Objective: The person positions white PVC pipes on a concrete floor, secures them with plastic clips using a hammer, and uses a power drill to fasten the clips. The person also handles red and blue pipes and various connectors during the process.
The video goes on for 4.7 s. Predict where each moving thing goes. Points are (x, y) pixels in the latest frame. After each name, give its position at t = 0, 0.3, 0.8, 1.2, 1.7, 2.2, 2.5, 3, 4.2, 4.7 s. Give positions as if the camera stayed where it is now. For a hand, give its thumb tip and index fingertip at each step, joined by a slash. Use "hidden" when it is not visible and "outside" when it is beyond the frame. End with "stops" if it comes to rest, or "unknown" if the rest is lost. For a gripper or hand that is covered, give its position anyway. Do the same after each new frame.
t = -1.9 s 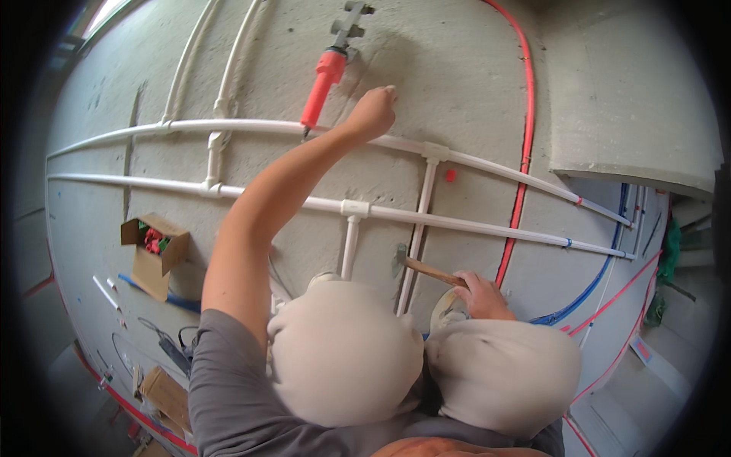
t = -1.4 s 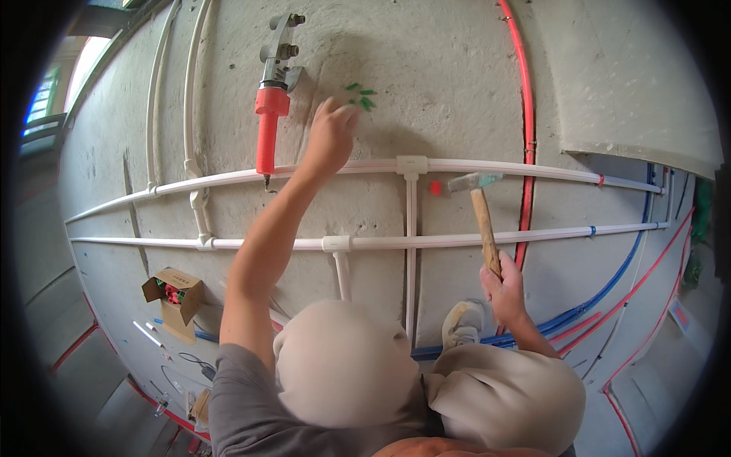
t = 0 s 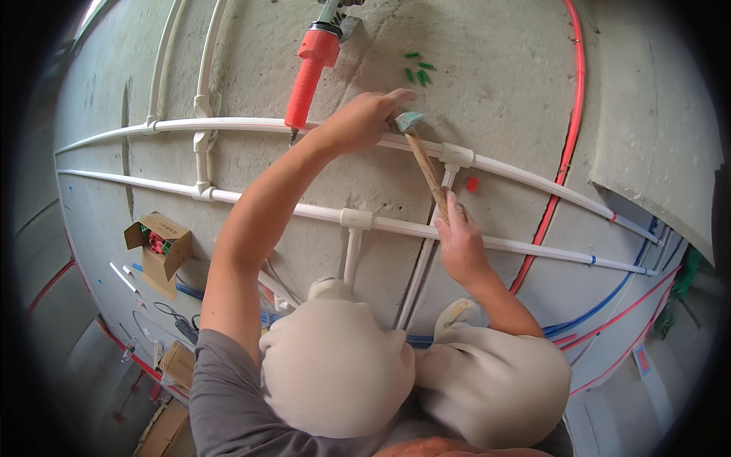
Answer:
wooden-handled hammer: (425, 166) (438, 162) (418, 161) (423, 146) (427, 276) (418, 278) stops
red plastic pipe clip: (472, 184) (472, 184) (472, 184) (472, 184) (472, 184) (452, 194) (391, 261) (368, 281) (388, 141) (391, 141)
left hand: (387, 122)/(411, 97) (369, 125)/(377, 107) (371, 125)/(371, 116) (373, 121)/(372, 115) (207, 231)/(196, 221) (347, 241)/(345, 229) (386, 270)/(385, 251) (361, 273)/(357, 273) (379, 148)/(384, 133) (380, 147)/(386, 131)
right hand: (438, 222)/(448, 190) (443, 220)/(455, 184) (447, 212)/(451, 174) (457, 202)/(459, 166) (460, 288)/(461, 270) (454, 195)/(453, 186) (405, 260)/(395, 251) (370, 286)/(377, 277) (393, 144)/(395, 139) (398, 150)/(398, 137)

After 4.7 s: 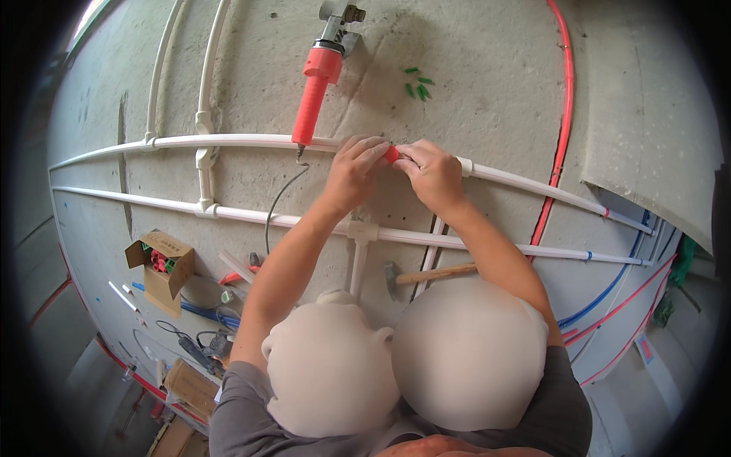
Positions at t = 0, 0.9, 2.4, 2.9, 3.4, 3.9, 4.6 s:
small cardboard box of clips and fasteners: (161, 266) (161, 266) (161, 266) (161, 266) (161, 266) (167, 257) (177, 261)
left hand: (382, 161)/(388, 145) (210, 232)/(203, 226) (173, 244)/(171, 243) (173, 251)/(175, 246) (154, 250)/(154, 246) (156, 250)/(152, 244) (165, 260)/(151, 257)
right hand: (399, 163)/(399, 150) (438, 199)/(435, 172) (453, 277)/(457, 267) (447, 279)/(452, 268) (461, 280)/(466, 267) (465, 281)/(468, 269) (452, 290)/(458, 278)

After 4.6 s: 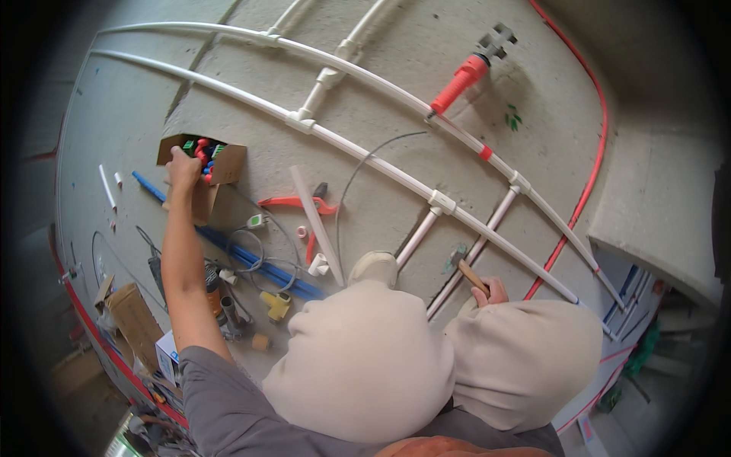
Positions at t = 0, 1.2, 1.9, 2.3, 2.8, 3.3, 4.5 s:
wooden-handled hammer: (471, 274) (471, 271) (471, 272) (484, 273) (512, 242) (520, 210) (531, 205)
bunch of brass-coloured screws: hidden hidden (208, 146) (273, 147) (269, 153) (279, 152) (279, 152)
left hand: (193, 160)/(177, 150) (171, 165)/(179, 160) (193, 150)/(200, 138) (255, 153)/(256, 153) (253, 160)/(260, 153) (465, 224)/(474, 220) (470, 157)/(466, 155)
right hand: (473, 292)/(481, 283) (474, 288)/(482, 279) (472, 289)/(481, 279) (483, 288)/(486, 280) (504, 260)/(501, 256) (499, 232)/(497, 231) (518, 219)/(518, 208)

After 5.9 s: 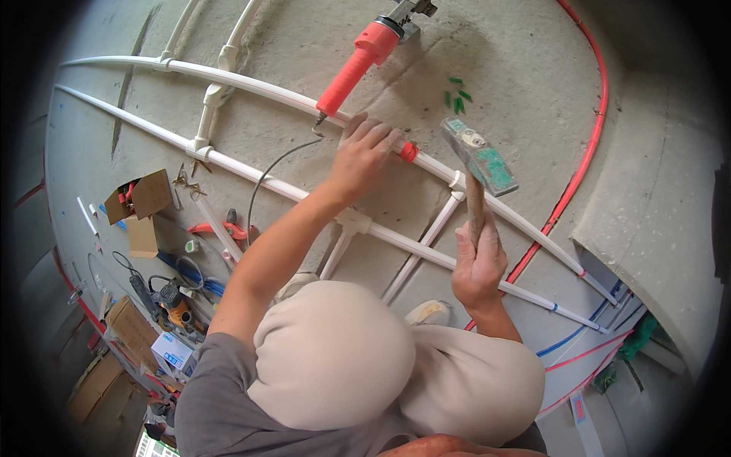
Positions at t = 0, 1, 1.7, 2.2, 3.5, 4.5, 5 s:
wooden-handled hammer: (476, 200) (452, 171) (421, 239) (439, 292) (476, 321) stops
grey and orange rotary hammer drill: (175, 305) (175, 305) (175, 305) (175, 305) (175, 305) (179, 302) (193, 356)
left hand: (393, 157)/(398, 132) (393, 154)/(396, 137) (389, 151)/(395, 133) (389, 148)/(395, 131) (230, 238)/(226, 239) (184, 311)/(188, 307) (156, 367)/(159, 373)
right hand: (453, 229)/(473, 200) (442, 211)/(461, 185) (428, 270)/(443, 246) (451, 308)/(459, 295) (477, 313)/(483, 308) (501, 304)/(509, 305) (528, 430)/(536, 428)

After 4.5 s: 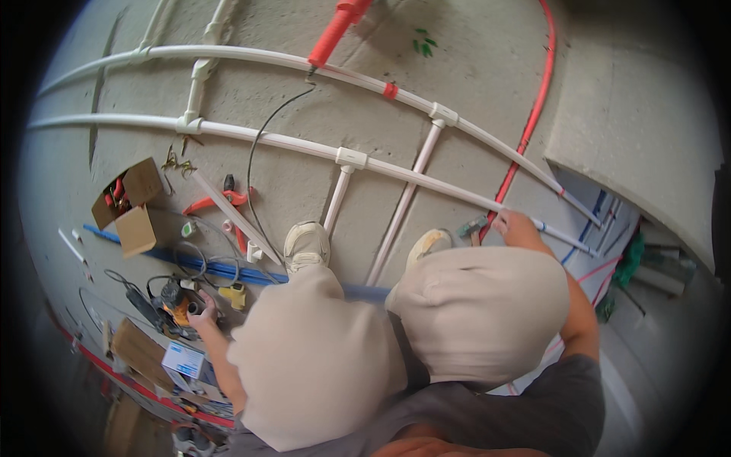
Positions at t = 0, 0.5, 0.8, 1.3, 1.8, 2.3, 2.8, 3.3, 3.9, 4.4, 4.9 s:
grey and orange rotary hammer drill: (179, 305) (207, 355) (159, 410) outside (488, 352) (473, 343) outside outside outside (232, 446) (211, 359)
white and green power plug with grey cord: (188, 230) (188, 230) (188, 230) (188, 230) (188, 230) (188, 230) (188, 230) (188, 230) (188, 230) (200, 288) (226, 358)
left hand: (186, 312)/(190, 308) (173, 378)/(177, 384) (199, 451)/(187, 441) unknown
right hand: (495, 224)/(502, 224) (556, 332)/(563, 331) (512, 346)/(508, 337) (574, 445)/(526, 433) (486, 426)/(492, 419) (475, 397)/(479, 382) (513, 444)/(492, 420) (336, 423)/(304, 397) (223, 330)/(239, 324) outside outside

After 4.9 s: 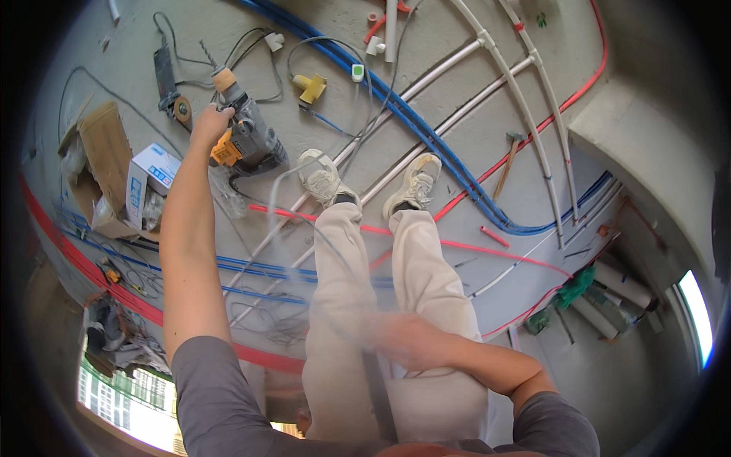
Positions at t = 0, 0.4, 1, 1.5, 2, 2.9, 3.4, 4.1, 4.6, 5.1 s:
grey and orange rotary hammer drill: (243, 129) (259, 101) (259, 101) (259, 101) (259, 101) (259, 101) (247, 119) (288, 121) (308, 134) (292, 127)
yellow extension socket: (310, 88) (310, 88) (309, 88) (310, 98) (319, 114) (339, 113) (340, 85) stops
white and green power plug with grey cord: (358, 73) (344, 87) (342, 91) (352, 106) (364, 125) (363, 118) (363, 86) stops
left hand: (231, 112)/(220, 112) (320, 186)/(300, 188) (296, 86)/(294, 63) (299, 96)/(299, 88) (306, 115)/(311, 103) (290, 111)/(312, 81) (221, 138)/(208, 138) (304, 155)/(283, 132) (302, 150)/(288, 119) (262, 115)/(251, 105)
right hand: (377, 350)/(367, 341) (358, 358)/(347, 352) (453, 166)/(457, 153) (330, 71)/(327, 61) (366, 125)/(368, 117) (365, 122)/(369, 115) (387, 168)/(386, 154) (270, 179)/(263, 163) (336, 112)/(346, 104) (434, 222)/(434, 217)

